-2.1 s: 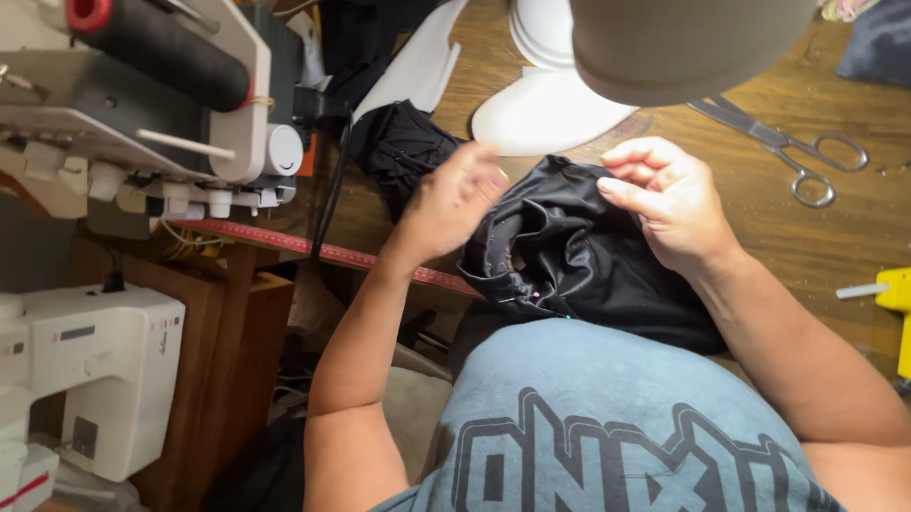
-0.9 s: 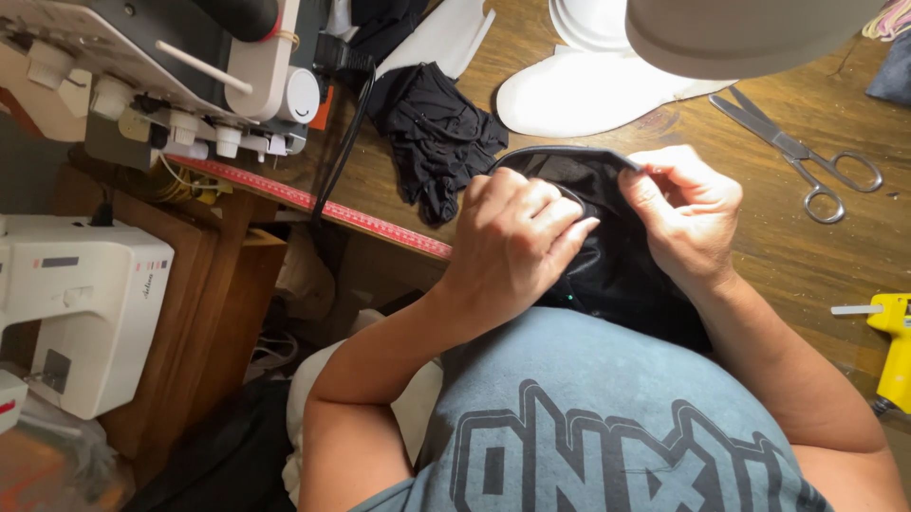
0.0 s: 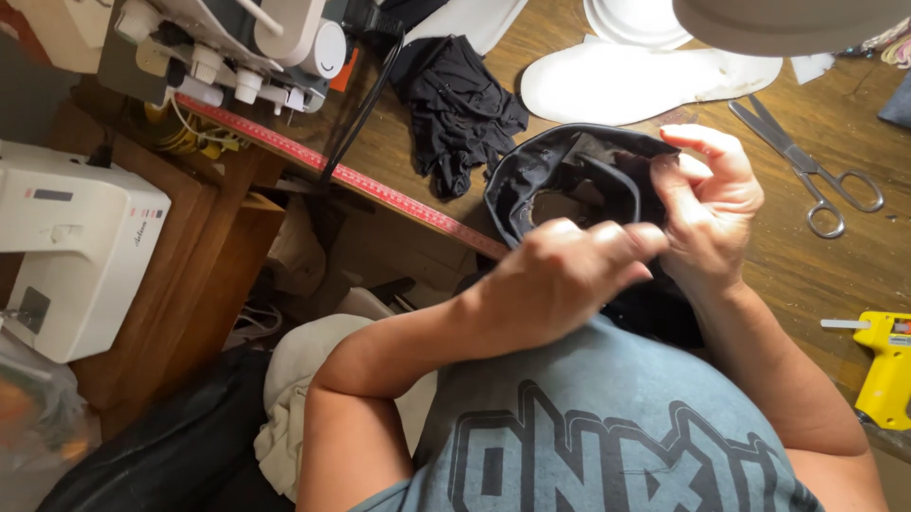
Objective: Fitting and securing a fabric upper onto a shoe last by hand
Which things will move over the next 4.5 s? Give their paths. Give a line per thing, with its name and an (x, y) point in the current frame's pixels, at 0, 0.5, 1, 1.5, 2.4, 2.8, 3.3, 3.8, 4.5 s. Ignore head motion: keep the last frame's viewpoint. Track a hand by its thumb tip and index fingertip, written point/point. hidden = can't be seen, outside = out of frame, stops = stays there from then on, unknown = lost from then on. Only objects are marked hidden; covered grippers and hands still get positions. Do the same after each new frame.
shoe last covered in black satin fabric upper: (605, 213) (621, 239) (614, 247) (615, 251) (613, 252) (611, 259) (628, 252) (646, 257) (655, 236)
left hand: (642, 272)/(661, 239) (578, 224)/(575, 195) (624, 151)/(623, 150) (611, 136)/(630, 131) (533, 164)/(548, 115) (553, 166)/(541, 132) (609, 154)/(606, 152) (675, 116)/(684, 149) (666, 136)/(684, 131)
right hand: (663, 155)/(669, 138) (670, 158)/(660, 143) (656, 172)/(658, 143) (649, 197)/(673, 154) (637, 161)/(632, 149) (628, 159)/(630, 150) (685, 150)/(675, 147) (655, 297)/(687, 250) (680, 310)/(692, 290)

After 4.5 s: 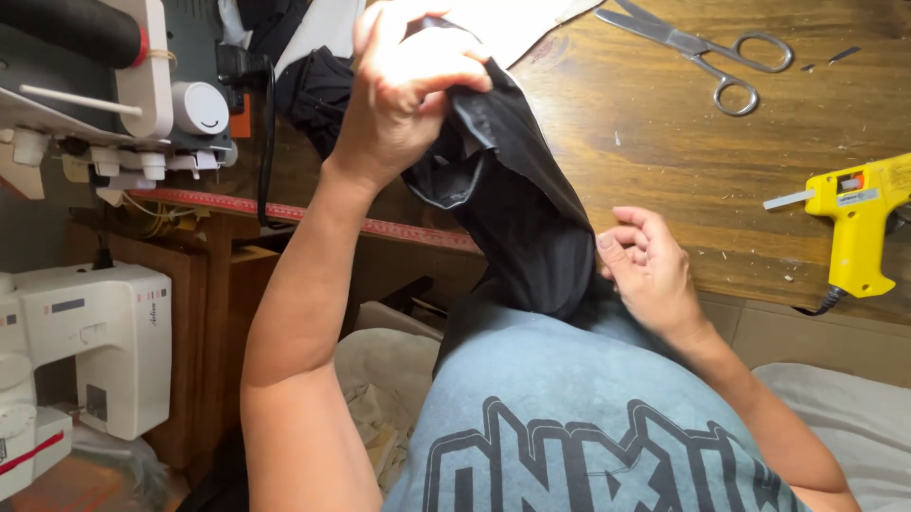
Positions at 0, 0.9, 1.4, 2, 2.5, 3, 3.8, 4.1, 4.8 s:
shoe last covered in black satin fabric upper: (512, 185) (500, 125) (507, 121) (490, 125) (508, 121) (488, 120) (482, 128) (479, 128) (515, 110)
left hand: (483, 85)/(491, 76) (440, 225)/(456, 217) (448, 237)/(454, 226) (479, 244)/(461, 163) (413, 141)/(438, 145) (386, 124)/(406, 118) (474, 236)/(484, 200) (474, 236)/(480, 205) (527, 208)/(520, 133)
right hand: (603, 242)/(617, 216) (621, 92)/outside (547, 145)/(550, 140) (502, 183)/(534, 156) (449, 235)/(486, 176) (434, 203)/(435, 190) (557, 141)/(526, 97) (551, 138)/(504, 91) outside

